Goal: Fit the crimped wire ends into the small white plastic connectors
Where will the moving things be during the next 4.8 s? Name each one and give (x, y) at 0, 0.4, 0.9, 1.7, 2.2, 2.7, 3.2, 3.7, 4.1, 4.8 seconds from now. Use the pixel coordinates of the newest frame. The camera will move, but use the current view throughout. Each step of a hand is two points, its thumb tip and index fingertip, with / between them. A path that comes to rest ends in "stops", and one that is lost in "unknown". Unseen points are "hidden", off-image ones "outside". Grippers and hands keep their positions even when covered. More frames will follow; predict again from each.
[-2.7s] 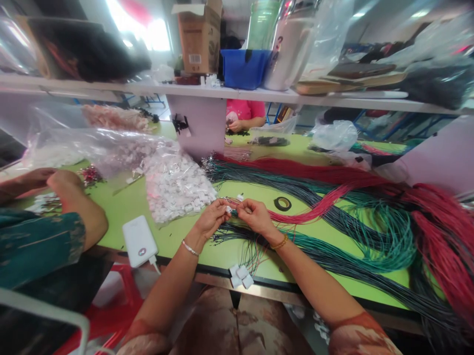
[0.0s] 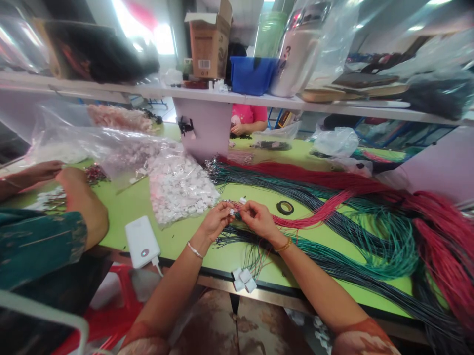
small white plastic connector: (232, 212) (233, 214) (233, 212) (228, 253) stops
small white plastic connector: hidden hidden hidden (215, 208) (224, 206) (229, 210) (232, 213) (231, 223) (231, 221) (231, 214)
left hand: (234, 209)/(231, 209) (236, 211)/(234, 212) (244, 214)/(243, 215) (217, 210)/(218, 210) (225, 207)/(222, 204) (231, 209)/(229, 208) (236, 213)/(234, 212) (234, 224)/(232, 223) (235, 223)/(235, 221) (235, 213)/(233, 212)
right hand: (241, 213)/(244, 215) (238, 216)/(239, 220) (245, 208)/(248, 215) (236, 228)/(238, 233) (235, 217)/(236, 220) (239, 216)/(241, 219) (236, 217)/(239, 222) (245, 221)/(245, 224) (243, 220)/(244, 221) (242, 216)/(246, 221)

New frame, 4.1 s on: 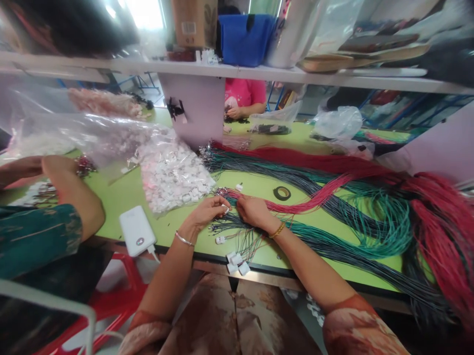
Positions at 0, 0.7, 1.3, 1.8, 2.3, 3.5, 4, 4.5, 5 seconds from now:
small white plastic connector: (226, 209) (226, 202) (228, 203) (228, 206) (229, 204) (231, 204) (237, 214) (237, 256) (237, 256)
left hand: (230, 210)/(229, 209) (229, 201)/(228, 200) (232, 203)/(229, 201) (232, 204)/(230, 204) (232, 203)/(230, 201) (236, 204)/(232, 203) (240, 219)/(238, 217) (249, 233)/(252, 233) (206, 193)/(208, 187)
right hand: (239, 207)/(240, 208) (236, 204)/(241, 208) (234, 208)/(236, 212) (240, 195)/(241, 198) (231, 187)/(232, 190) (235, 205)/(241, 210) (238, 206)/(243, 212) (235, 210)/(236, 212) (234, 210)/(235, 211)

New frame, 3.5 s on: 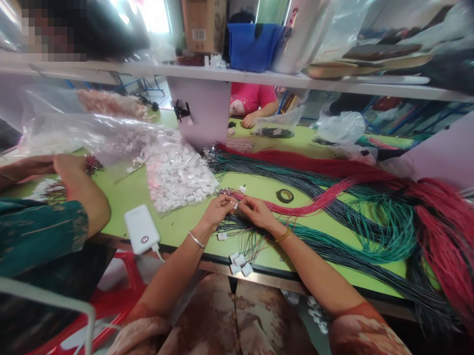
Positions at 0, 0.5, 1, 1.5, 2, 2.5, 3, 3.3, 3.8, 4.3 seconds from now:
small white plastic connector: (235, 205) (240, 214) (241, 257) stops
small white plastic connector: hidden hidden hidden (208, 189) (213, 187) (215, 189) (226, 197) (230, 201) (229, 206) (228, 208)
left hand: (240, 205)/(235, 204) (244, 219)/(242, 217) (253, 233)/(255, 233) (210, 193)/(211, 187) (213, 187)/(211, 184) (213, 186)/(211, 186) (227, 194)/(228, 194) (232, 198)/(233, 197) (232, 202)/(231, 202) (231, 206)/(232, 206)
right hand: (239, 206)/(244, 211) (241, 207)/(246, 213) (238, 211)/(239, 213) (237, 211)/(238, 212) (241, 209)/(243, 213) (229, 202)/(230, 205) (234, 201)/(236, 206) (233, 203)/(236, 207) (238, 200)/(239, 205) (240, 206)/(239, 207)

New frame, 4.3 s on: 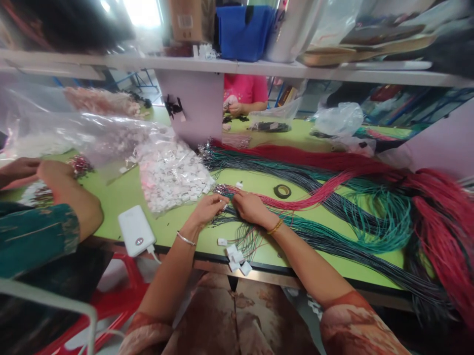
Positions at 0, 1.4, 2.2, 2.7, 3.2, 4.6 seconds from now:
right hand: (237, 203)/(236, 205) (234, 199)/(239, 205) (243, 192)/(243, 194) (241, 191)/(243, 195) (227, 182)/(228, 185) (234, 203)/(240, 206)

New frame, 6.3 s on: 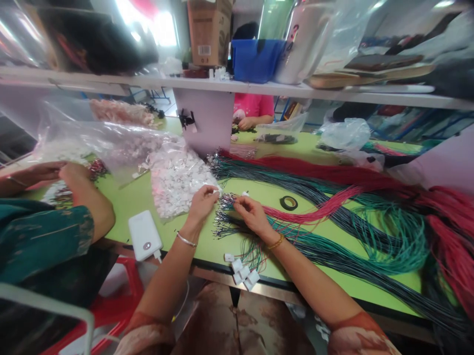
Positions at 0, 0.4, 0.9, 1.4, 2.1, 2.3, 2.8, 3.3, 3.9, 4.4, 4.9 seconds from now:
small white plastic connector: (216, 193) (233, 202) (236, 205) (236, 205) (232, 209) (233, 208) (236, 208) (234, 206) (233, 203) (236, 204) (237, 208)
left hand: (219, 194)/(219, 191) (234, 200)/(232, 199) (238, 202)/(234, 203) (237, 204)/(233, 205) (235, 205)/(231, 206) (235, 204)/(231, 207) (238, 206)/(236, 207) (238, 205)/(236, 204) (235, 201)/(234, 201) (238, 203)/(236, 203) (239, 205)/(237, 207)
right hand: (235, 205)/(236, 209) (241, 206)/(243, 213) (238, 206)/(243, 213) (239, 208)/(242, 213) (247, 204)/(247, 207) (247, 206)/(247, 206) (250, 204)/(252, 207) (245, 196)/(247, 199) (241, 206)/(244, 210) (239, 208)/(241, 212) (249, 200)/(250, 202)

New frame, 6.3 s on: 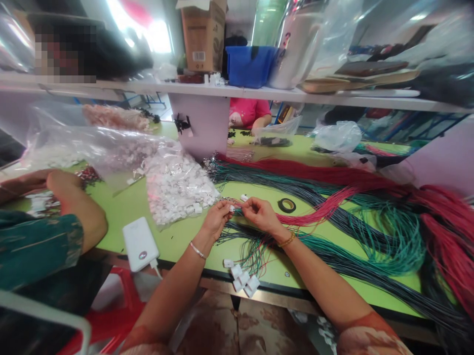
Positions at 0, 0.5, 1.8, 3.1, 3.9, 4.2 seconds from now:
small white plastic connector: (231, 208) (233, 208) (259, 283) stops
small white plastic connector: hidden hidden (217, 203) (228, 205) stops
left hand: (234, 206)/(234, 207) (235, 207)/(233, 207) (222, 204)/(222, 207) (229, 203)/(228, 204) stops
right hand: (242, 212)/(244, 213) (241, 210)/(244, 212) (236, 224)/(236, 227) (236, 207)/(240, 214) (238, 213)/(241, 217) (240, 213)/(242, 216)

